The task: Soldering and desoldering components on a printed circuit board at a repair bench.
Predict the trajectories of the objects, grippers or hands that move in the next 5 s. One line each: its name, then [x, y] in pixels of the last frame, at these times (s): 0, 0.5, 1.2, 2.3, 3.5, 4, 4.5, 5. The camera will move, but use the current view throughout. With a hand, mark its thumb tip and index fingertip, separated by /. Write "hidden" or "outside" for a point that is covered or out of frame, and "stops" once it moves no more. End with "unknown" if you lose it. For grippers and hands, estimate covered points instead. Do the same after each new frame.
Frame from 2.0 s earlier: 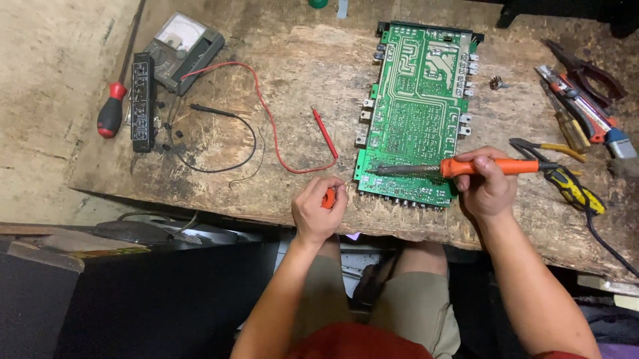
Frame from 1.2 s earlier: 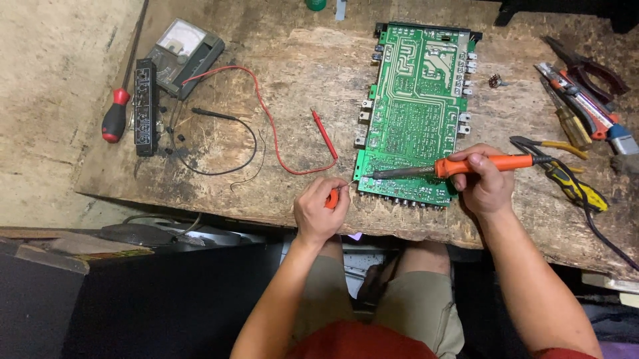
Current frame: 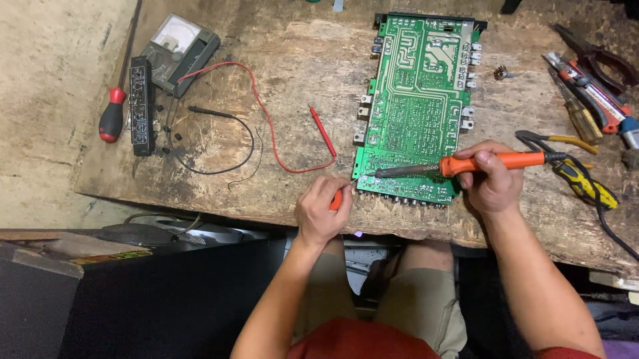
orange soldering iron: [451, 166] [450, 167] [451, 168] [452, 171] [399, 204] [413, 177] [447, 187] [443, 189]
orange solder wire spool: [335, 199] [341, 197] [341, 191] [350, 189] [379, 247] [347, 224] [324, 211] [325, 209]
left hand: [347, 187]/[347, 185] [352, 184]/[352, 184] [354, 184]/[353, 181] [355, 184]/[353, 182] [384, 226]/[386, 226] [359, 215]/[355, 212] [335, 198]/[337, 198] [337, 197]/[339, 197]
right hand: [480, 154]/[461, 156] [479, 156]/[461, 158] [479, 159]/[460, 157] [481, 160]/[464, 160] [393, 227]/[393, 222] [416, 201]/[416, 191] [473, 189]/[463, 178] [468, 191]/[457, 181]

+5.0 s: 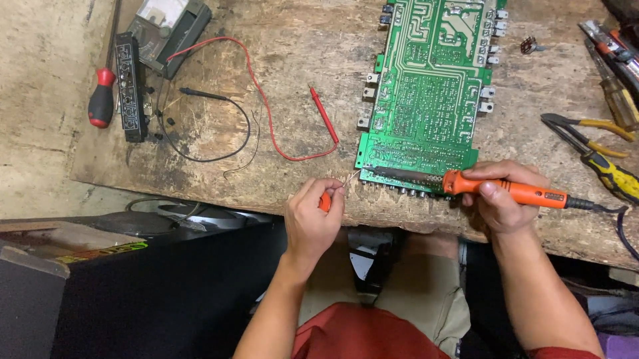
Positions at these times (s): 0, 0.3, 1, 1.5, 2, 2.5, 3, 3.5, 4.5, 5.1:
orange soldering iron: [455, 182] [455, 183] [456, 177] [458, 170] [464, 171] [462, 170] [460, 170] [463, 170] [463, 165] [464, 177]
orange solder wire spool: [324, 202] [328, 199] [333, 195] [336, 195] [339, 195] [342, 194] [350, 190] [355, 184] [356, 179] [337, 186]
left hand: [337, 190]/[340, 189] [341, 187]/[342, 187] [344, 184]/[346, 183] [347, 183]/[349, 182] [347, 183]/[350, 182] [349, 183]/[351, 181] [355, 180]/[357, 178] [357, 174]/[358, 173] [355, 179]/[356, 166] [342, 181]/[340, 173]
right hand: [484, 185]/[472, 173] [483, 187]/[472, 176] [486, 177]/[473, 167] [489, 162]/[473, 159] [498, 163]/[481, 158] [494, 162]/[477, 160] [494, 161]/[477, 159] [497, 160]/[478, 160] [498, 155]/[476, 156] [499, 173]/[482, 167]

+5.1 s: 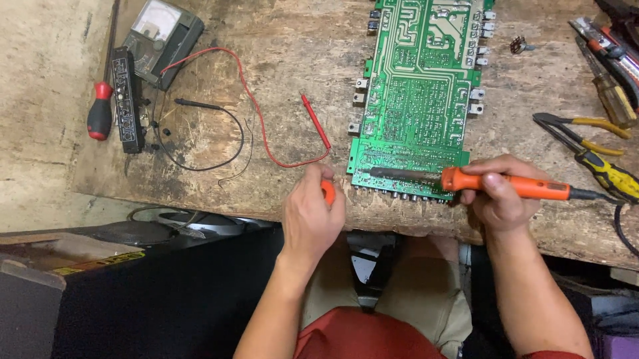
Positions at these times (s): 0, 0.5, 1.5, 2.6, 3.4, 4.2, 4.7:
orange soldering iron: [454, 179] [418, 224] [447, 215] outside hidden hidden hidden
orange solder wire spool: [327, 191] [382, 261] [393, 271] [278, 172] stops
green printed circuit board: [419, 93] [419, 93] [419, 93] [419, 93] [419, 93] [423, 89] [353, 60]
small metal potentiometer: [519, 45] [519, 45] [519, 45] [519, 45] hidden [521, 56] [516, 4]
left hand: [333, 186]/[330, 179] [391, 245]/[382, 240] [397, 279]/[400, 260] [296, 171]/[264, 154] [276, 196]/[237, 174] [522, 136]/[463, 90] [375, 75]/[354, 39]
right hand: [488, 175]/[472, 169] [415, 254]/[417, 239] [438, 235]/[450, 230] outside [524, 59]/[524, 41] [561, 41]/[552, 29] outside

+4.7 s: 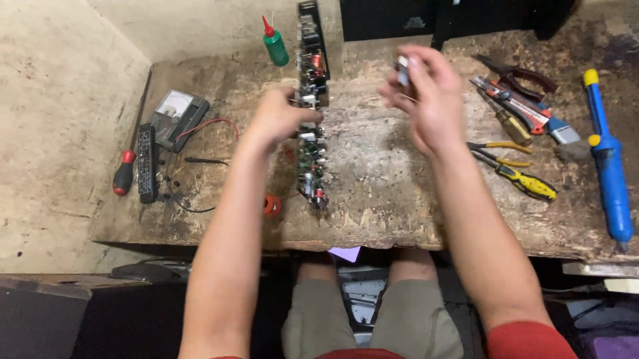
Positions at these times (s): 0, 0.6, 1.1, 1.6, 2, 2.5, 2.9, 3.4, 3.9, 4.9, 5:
green printed circuit board: [313, 115] [365, 143] [363, 151] stops
small metal potentiometer: [403, 72] [451, 198] [405, 211] [403, 215] stops
left hand: [321, 119]/[308, 100] [343, 146]/[337, 148] [333, 149]/[310, 149] [373, 236]/[364, 210] [369, 232]/[364, 217] stops
right hand: [413, 65]/[404, 54] [453, 201]/[453, 182] [403, 208]/[399, 201] [397, 214]/[395, 207] stops

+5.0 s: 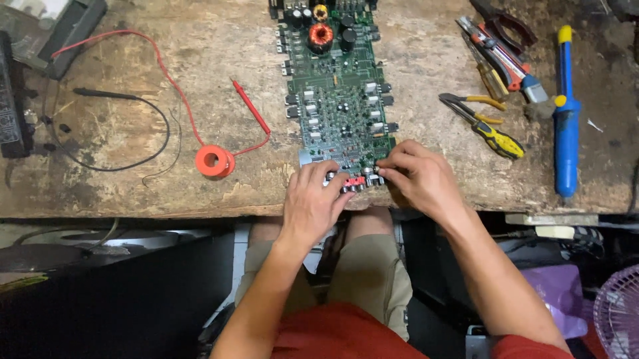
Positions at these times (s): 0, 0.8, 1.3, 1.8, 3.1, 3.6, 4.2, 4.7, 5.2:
orange soldering iron: hidden hidden hidden hidden outside outside [551, 37] [353, 101] [353, 107]
orange solder wire spool: [215, 162] [215, 162] [215, 162] [215, 162] [215, 162] [216, 159] [246, 159] [236, 154] [259, 165]
green printed circuit board: [337, 97] [336, 94] [367, 57] outside [344, 79] stops
left hand: [350, 192]/[344, 177] [353, 192]/[346, 176] [412, 135]/[388, 108] unknown
right hand: [380, 172]/[377, 166] [381, 184]/[380, 172] [504, 131]/[467, 113] [473, 74]/[421, 70] outside unknown

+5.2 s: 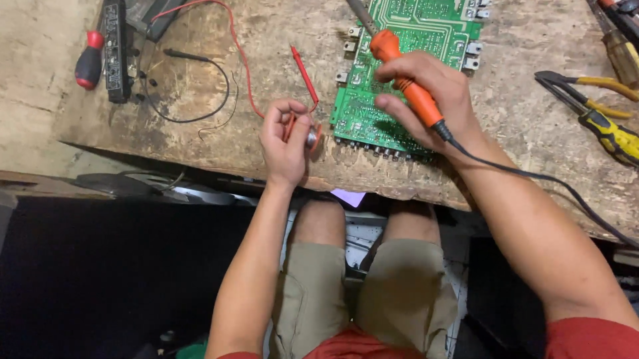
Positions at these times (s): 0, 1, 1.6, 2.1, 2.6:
orange soldering iron: [387, 48] [346, 76] [413, 57] [498, 45] [468, 93]
orange solder wire spool: [304, 134] [322, 142] [315, 143] [299, 129] [298, 138]
left hand: [303, 116]/[301, 110] [327, 128]/[325, 118] [332, 122]/[335, 116] [315, 107]/[315, 100] [305, 110]/[309, 109]
right hand: [375, 97]/[380, 78] [357, 109]/[353, 105] [407, 92]/[411, 87] [540, 44]/[525, 42] [507, 73]/[485, 76]

